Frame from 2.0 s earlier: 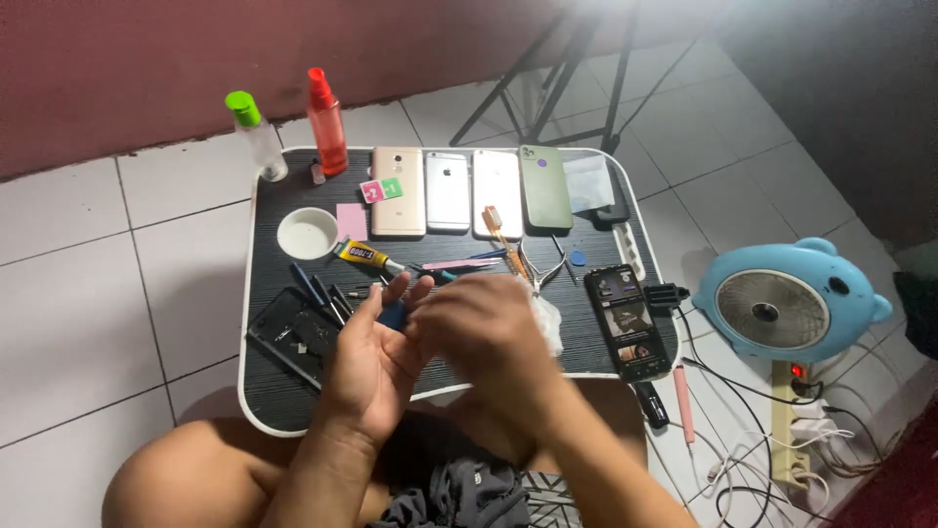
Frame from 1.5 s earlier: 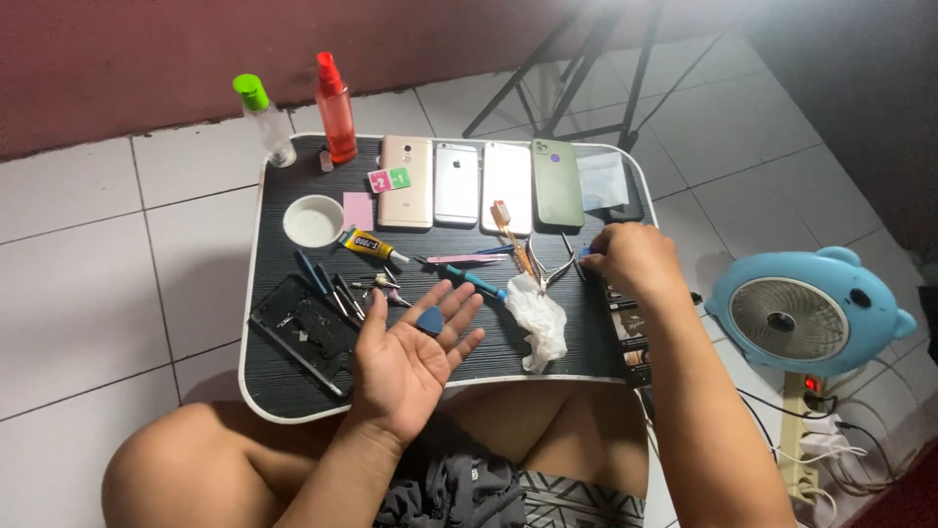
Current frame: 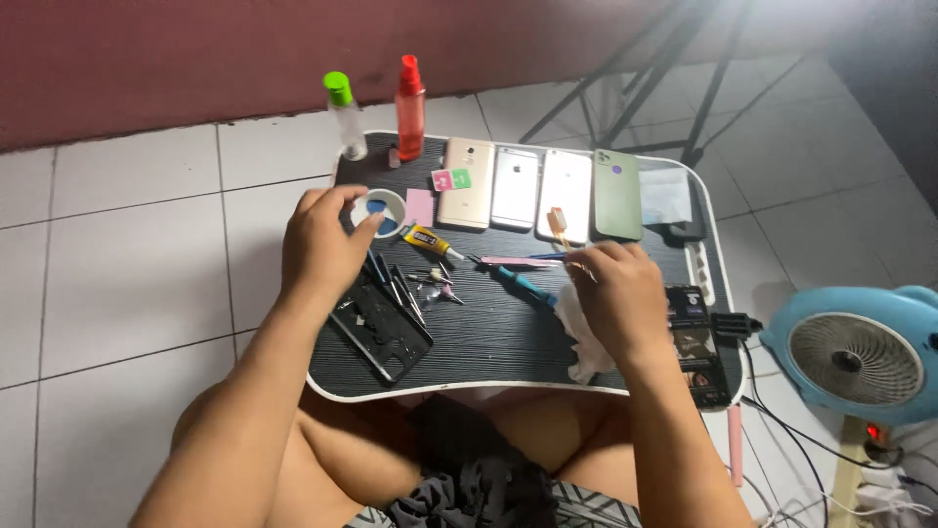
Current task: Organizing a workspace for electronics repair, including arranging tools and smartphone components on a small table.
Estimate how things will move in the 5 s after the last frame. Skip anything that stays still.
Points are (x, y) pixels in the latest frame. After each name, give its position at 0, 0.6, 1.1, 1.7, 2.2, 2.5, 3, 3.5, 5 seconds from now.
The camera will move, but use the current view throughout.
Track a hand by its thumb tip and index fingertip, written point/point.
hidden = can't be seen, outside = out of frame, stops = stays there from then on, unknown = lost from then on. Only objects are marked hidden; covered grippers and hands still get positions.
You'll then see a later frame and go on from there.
blue plastic pry tool: (372, 264) (361, 261) (371, 242) (382, 223) (392, 220) (379, 216) stops
blue plastic pry tool: (545, 257) (464, 240) (391, 226) (380, 206) stops
left hand: (378, 223)/(363, 193) (349, 253)/(356, 243) (357, 225)/(363, 240) (360, 224)/(355, 224) (385, 216)/(381, 210) (376, 182)/(377, 133) (370, 207)/(366, 176) (375, 226)/(363, 217) (378, 215)/(378, 206)
right hand: (575, 266)/(568, 258) (546, 246)/(542, 242) (412, 228)/(408, 223) (480, 202)/(471, 189) (549, 248)/(548, 240) (556, 295)/(555, 285) (540, 339)/(540, 337) (541, 349)/(542, 346) (472, 339)/(473, 336)

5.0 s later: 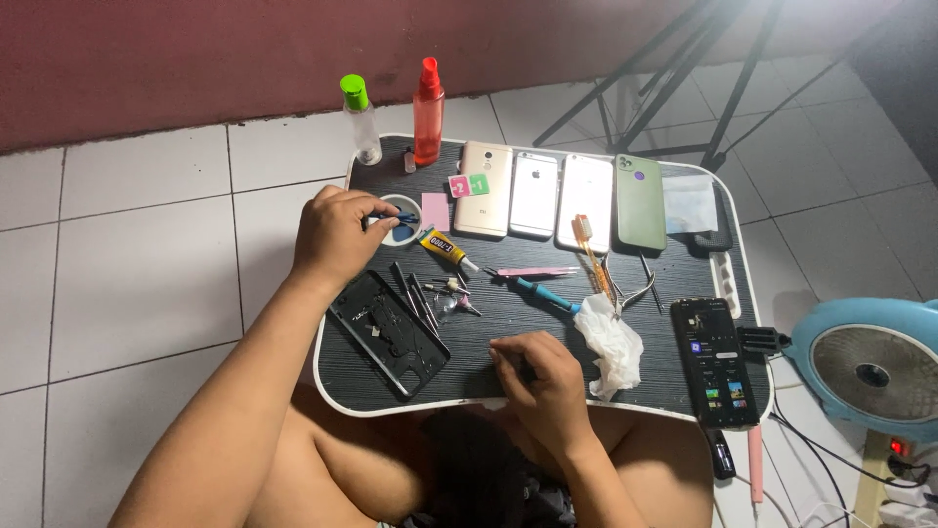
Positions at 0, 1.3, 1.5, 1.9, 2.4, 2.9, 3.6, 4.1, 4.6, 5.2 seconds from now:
bunch of thin black screwdrivers: (415, 296) (426, 315) (429, 315) (422, 304) (415, 298) (407, 262) (463, 275) (469, 286) (473, 292) (448, 282)
left hand: (394, 222)/(394, 213) (406, 277)/(415, 286) (408, 282)/(412, 291) (405, 275)/(399, 279) (403, 272)/(392, 279) (374, 259)/(405, 254) (458, 288)/(452, 280) (477, 263)/(499, 277) (478, 268)/(504, 270) (442, 267)/(462, 255)
right hand: (494, 354)/(494, 350) (461, 341)/(458, 332) (468, 339)/(464, 331) (471, 341)/(468, 334) (472, 341)/(470, 337) (470, 340)/(468, 330) (478, 274)/(451, 264) (472, 296)/(446, 295) (486, 305)/(468, 281) (719, 337)/(699, 315)

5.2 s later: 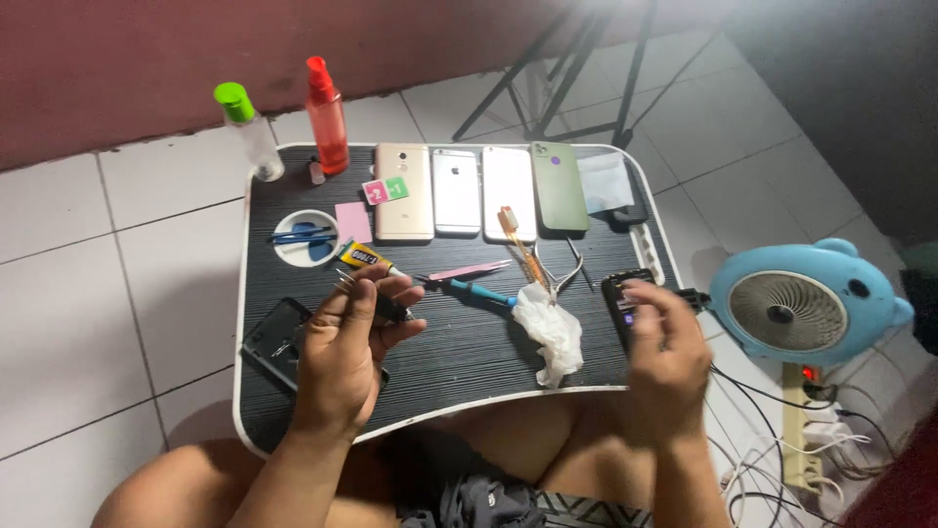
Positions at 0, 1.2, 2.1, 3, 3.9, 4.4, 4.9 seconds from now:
bunch of thin black screwdrivers: (377, 299) (400, 305) (458, 335) stops
left hand: (365, 287)/(386, 270) (404, 305)/(409, 268) (469, 339)/(481, 315) (466, 340)/(473, 312) stops
right hand: (649, 312)/(629, 293) (694, 363)/(673, 333) (711, 379)/(688, 343) (701, 377)/(675, 331) (702, 376)/(674, 327) (705, 376)/(677, 327) (710, 377)/(679, 344)

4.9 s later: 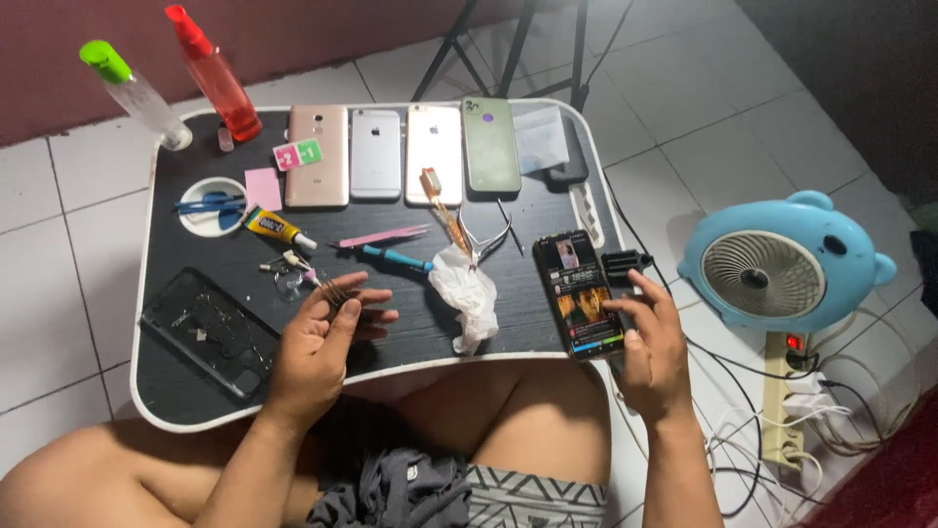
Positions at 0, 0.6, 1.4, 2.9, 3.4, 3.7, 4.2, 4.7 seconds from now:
bunch of thin black screwdrivers: (342, 298) (340, 299) (340, 301) (171, 217) (203, 200) (216, 193) stops
left hand: (352, 303)/(365, 276) (352, 304)/(367, 277) (352, 303)/(360, 274) (184, 232)/(205, 200) (227, 210)/(214, 184) (186, 201)/(214, 159) (204, 220)/(184, 165) (164, 211)/(134, 164)
right hand: (631, 340)/(606, 306) (625, 337)/(600, 293) (638, 361)/(614, 338) (329, 354)/(312, 327) (358, 356)/(344, 326) (364, 351)/(350, 327) (331, 343)/(317, 333) (329, 327)/(324, 315)

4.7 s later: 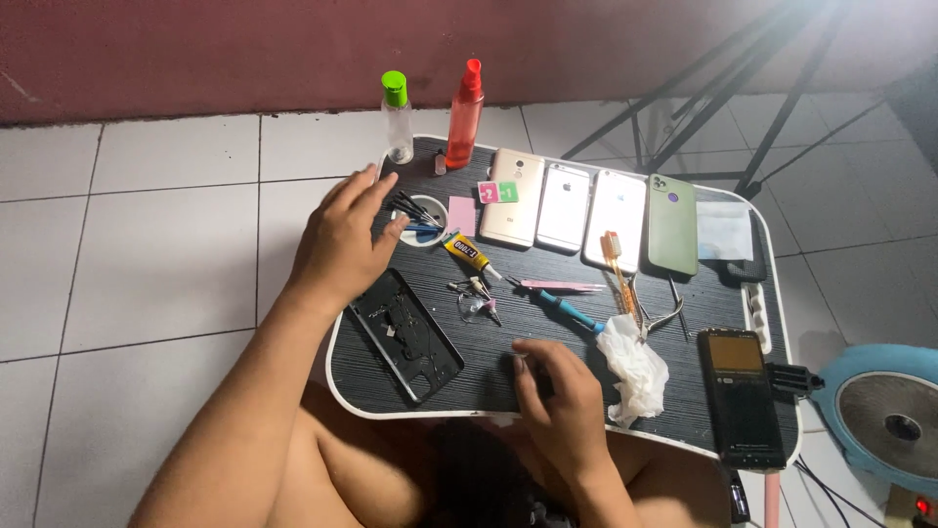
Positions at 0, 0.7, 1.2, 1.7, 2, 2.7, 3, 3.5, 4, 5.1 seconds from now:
clear suction cup: (471, 305) (471, 306) (427, 243) (417, 232) stops
teal screwdriver: (569, 308) (569, 308) (569, 308) (569, 308) (569, 308) (569, 308) (569, 308) (556, 312) (567, 328) (560, 329)
pink tweezers: (561, 286) (561, 286) (561, 286) (561, 286) (561, 286) (561, 286) (561, 286) (561, 296) (561, 304) (575, 260)
left hand: (402, 219)/(393, 175) (362, 275)/(351, 257) (346, 250)/(345, 239) (350, 234)/(353, 227) (354, 239)/(354, 230) (401, 293)/(398, 277) (397, 279)/(394, 266) (523, 329)/(522, 292) (541, 299)/(530, 303) (561, 288)/(563, 289)
right hand: (520, 363)/(515, 350) (476, 315)/(470, 308) (421, 238)/(422, 240) (418, 225)/(416, 220) (452, 263)/(448, 260) (533, 310)/(528, 293) (582, 326)/(582, 316) (590, 323)/(583, 315) (580, 345)/(580, 332) (582, 348)/(570, 325)

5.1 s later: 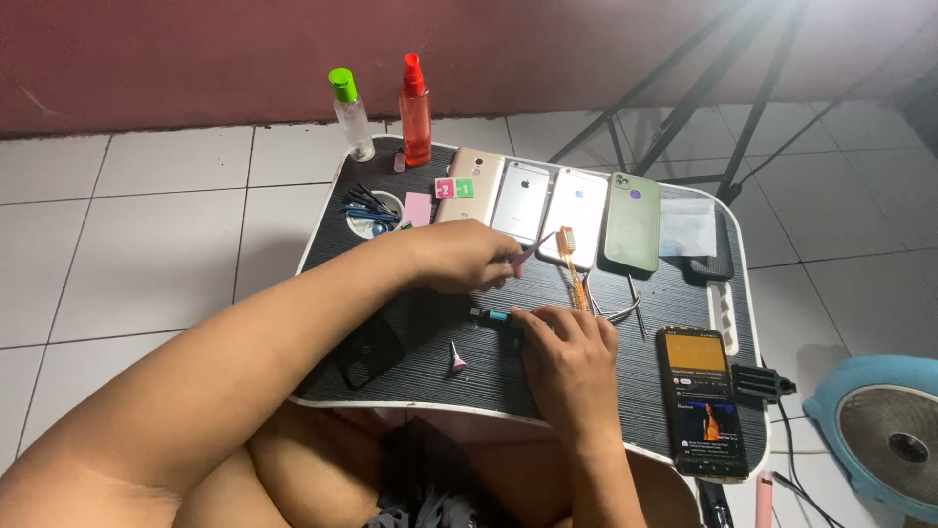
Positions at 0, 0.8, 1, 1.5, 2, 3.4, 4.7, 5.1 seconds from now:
teal screwdriver: (506, 318) (580, 313) (535, 275) (393, 195) (377, 181) (422, 186) hidden hidden
pink tweezers: (528, 251) (518, 304) stops
pink and green wipe packets: (454, 188) (454, 188) (454, 188) (454, 188) hidden (449, 191) (355, 210) hidden
small pink cloth: (416, 208) (416, 208) (416, 208) (416, 208) (416, 208) (416, 208) (414, 212) (382, 214)
black phone back cover: (368, 352) (368, 352) (368, 352) (368, 352) (368, 352) (355, 320) (328, 319) (328, 319)
left hand: (507, 276)/(513, 279) (412, 219)/(415, 208) (293, 203)/(299, 205) (291, 209)/(300, 207) (288, 203)/(292, 200) (341, 268)/(311, 203) (373, 247)/(365, 234) (338, 222)/(330, 206)
right hand: (526, 337)/(514, 313) (564, 316)/(598, 306) (538, 282)/(546, 262) (396, 188)/(426, 182) (385, 171)/(401, 153) (451, 194)/(452, 195) (409, 209)/(414, 201) (376, 192)/(381, 192)

